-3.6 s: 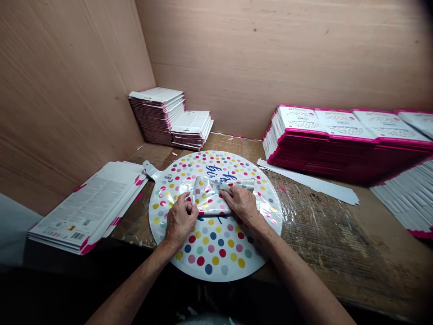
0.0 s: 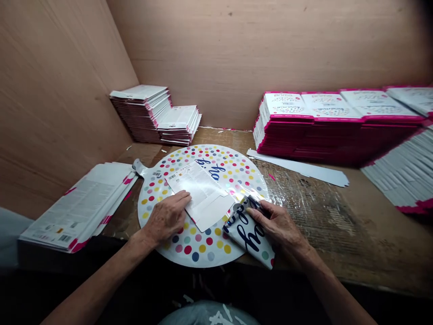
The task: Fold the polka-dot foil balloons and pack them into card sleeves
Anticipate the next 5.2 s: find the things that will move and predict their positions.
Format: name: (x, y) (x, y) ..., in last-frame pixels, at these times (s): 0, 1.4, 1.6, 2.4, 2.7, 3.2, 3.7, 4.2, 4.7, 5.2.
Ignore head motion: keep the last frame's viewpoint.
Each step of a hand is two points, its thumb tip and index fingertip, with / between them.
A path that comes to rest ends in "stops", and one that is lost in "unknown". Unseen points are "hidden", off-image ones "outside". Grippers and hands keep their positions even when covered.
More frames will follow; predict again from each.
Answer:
polka-dot foil balloon: (249, 231) (211, 208) (221, 220) hidden hidden hidden hidden hidden hidden hidden
white and pink card sleeve: (200, 194) (204, 170) (210, 174) (206, 195) (229, 207) (236, 219) (238, 222) (241, 215) (243, 214) (221, 191)
left hand: (185, 207)/(193, 201) (200, 192)/(195, 194) (206, 198)/(209, 195) (192, 190)/(218, 199) (215, 200)/(209, 201) (236, 218)/(241, 204) (240, 221)/(246, 207) (238, 276)/(238, 250) (232, 229)/(222, 222) (222, 210)/(219, 210)
right hand: (247, 210)/(252, 218) (218, 197)/(226, 181) (230, 234)/(220, 217) unknown

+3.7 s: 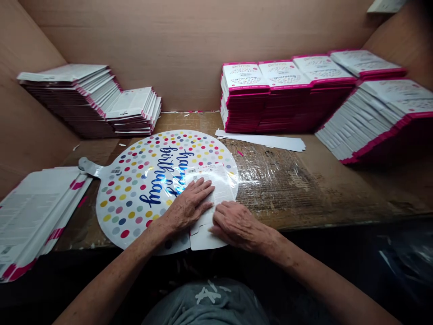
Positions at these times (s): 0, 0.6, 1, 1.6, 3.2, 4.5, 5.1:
white and pink card sleeve: (210, 204) (210, 196) (215, 195) (190, 178) (125, 103) stops
polka-dot foil balloon: (167, 183) (167, 183) (167, 183) (167, 183) (182, 192) (181, 188) (184, 185)
left hand: (210, 203)/(216, 189) (210, 253)/(209, 230) (204, 212)/(194, 207) (184, 196)/(186, 196) (108, 213)/(112, 223) (169, 234)/(142, 252) (161, 200)/(172, 180)
right hand: (212, 230)/(222, 228) (229, 238)/(221, 231) (220, 236)/(218, 217) (189, 203)/(194, 202) unknown

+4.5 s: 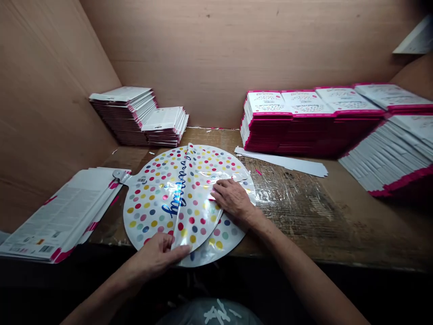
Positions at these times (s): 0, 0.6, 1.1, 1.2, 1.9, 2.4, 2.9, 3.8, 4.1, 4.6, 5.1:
polka-dot foil balloon: (202, 199) (207, 197) (206, 165) (209, 165) (217, 169) (213, 167) (221, 169) (215, 167) (236, 169) (204, 218) (201, 191)
left hand: (192, 242)/(166, 256) (188, 208)/(195, 190) (185, 179)/(185, 185) (185, 176)/(183, 181) (208, 173)/(201, 162) (207, 176)/(188, 165) (202, 171)/(189, 164) (201, 168)/(189, 160) (206, 173)/(203, 178) (184, 208)/(180, 209) (177, 201)/(177, 199)
right hand: (213, 194)/(213, 191) (233, 230)/(218, 215) unknown

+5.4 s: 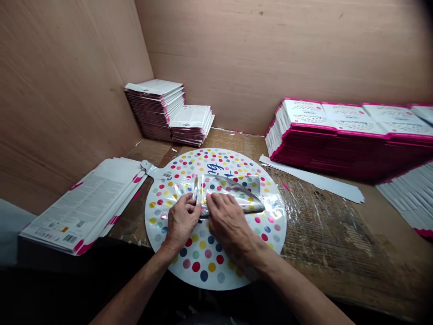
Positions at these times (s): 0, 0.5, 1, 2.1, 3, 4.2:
polka-dot foil balloon: (226, 195) (215, 217) (216, 215) (217, 202) (244, 238) (244, 249)
white and pink card sleeve: (80, 206) (80, 206) (80, 206) (80, 206) (86, 204) (212, 192)
left hand: (198, 204)/(192, 195) (200, 216)/(214, 213) (193, 216)/(216, 215) (204, 192)/(194, 183) (114, 195)/(106, 206) (217, 210)/(217, 200)
right hand: (211, 211)/(207, 197) (240, 237)/(226, 228) (227, 250)/(209, 242) (215, 190)/(217, 188) (241, 215)/(246, 224) (237, 222)/(248, 229)

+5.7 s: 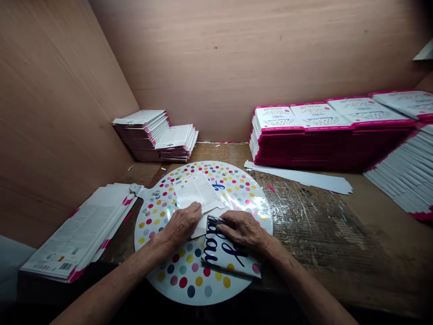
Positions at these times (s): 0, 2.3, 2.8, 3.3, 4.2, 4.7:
white and pink card sleeve: (198, 200) (213, 209) (225, 221) (242, 239) (239, 230) (246, 228)
left hand: (197, 214)/(199, 220) (193, 206)/(225, 203) (204, 216)/(200, 225) (242, 240)/(246, 224) (242, 285)/(242, 268) (238, 247)/(227, 242)

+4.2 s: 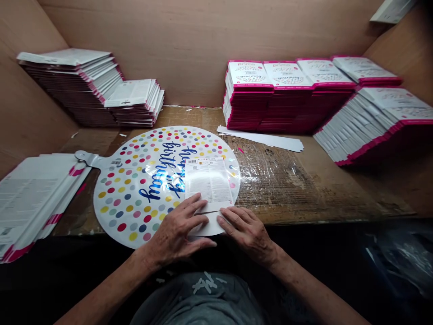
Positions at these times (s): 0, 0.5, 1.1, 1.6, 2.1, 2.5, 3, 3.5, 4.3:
white and pink card sleeve: (209, 191) (216, 189) (188, 169) (150, 134) (132, 96) stops
polka-dot foil balloon: (166, 181) (166, 181) (166, 181) (166, 181) (166, 181) (172, 185) (179, 183) (178, 187) (175, 182)
left hand: (209, 230)/(210, 218) (207, 203)/(196, 201) (181, 181)/(180, 181) (113, 134)/(121, 147) (76, 116)/(76, 126) (108, 191)/(103, 204) (119, 198)/(122, 205) (112, 173)/(116, 179) unknown
right hand: (225, 230)/(218, 221) (220, 227)/(219, 210) (186, 191)/(191, 191) (161, 207)/(163, 213) (183, 206)/(189, 204) (223, 159)/(231, 156) (100, 183)/(104, 183) (120, 167)/(124, 176) (197, 156)/(203, 164)

